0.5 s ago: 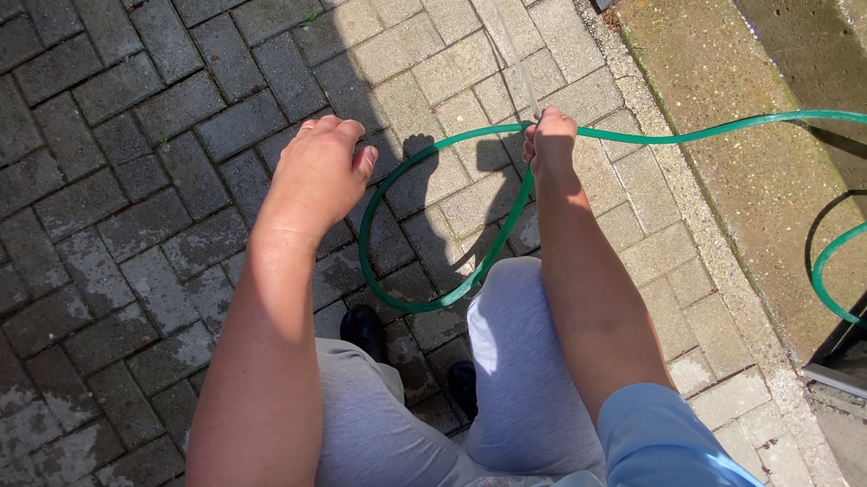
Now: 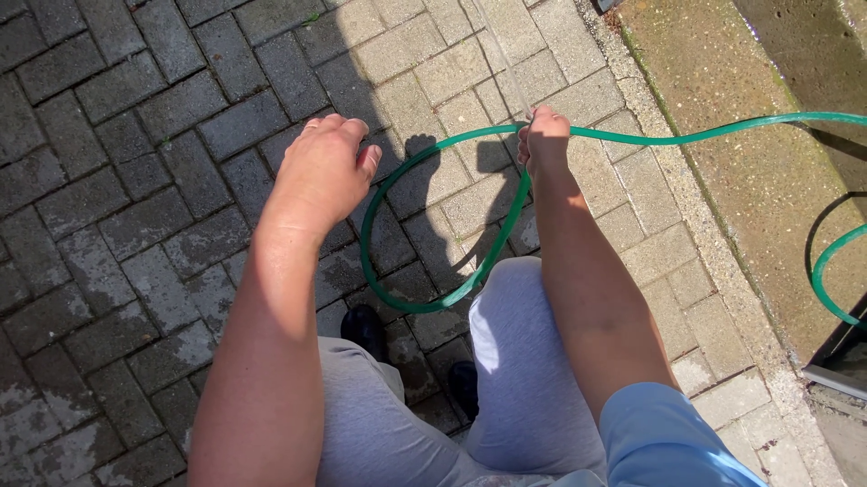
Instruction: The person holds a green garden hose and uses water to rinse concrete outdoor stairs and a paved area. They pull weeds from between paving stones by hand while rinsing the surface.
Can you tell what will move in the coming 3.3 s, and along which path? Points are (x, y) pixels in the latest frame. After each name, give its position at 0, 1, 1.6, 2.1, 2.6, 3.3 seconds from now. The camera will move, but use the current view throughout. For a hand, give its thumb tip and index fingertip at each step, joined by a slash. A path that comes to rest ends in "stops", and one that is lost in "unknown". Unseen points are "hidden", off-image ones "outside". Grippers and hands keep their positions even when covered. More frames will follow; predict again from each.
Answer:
green garden hose: (519, 200) (417, 260) (392, 285) (383, 300) (368, 303) (355, 306)
left hand: (372, 150)/(365, 134) (301, 166)/(297, 151) (257, 202)/(253, 193) (236, 218)/(231, 206) (220, 224)/(217, 212) (225, 229)/(217, 232)
right hand: (538, 114)/(526, 117) (408, 181)/(400, 189) (383, 218)/(374, 219) (380, 241)/(372, 243) (360, 243)/(351, 242) (344, 248)/(332, 246)

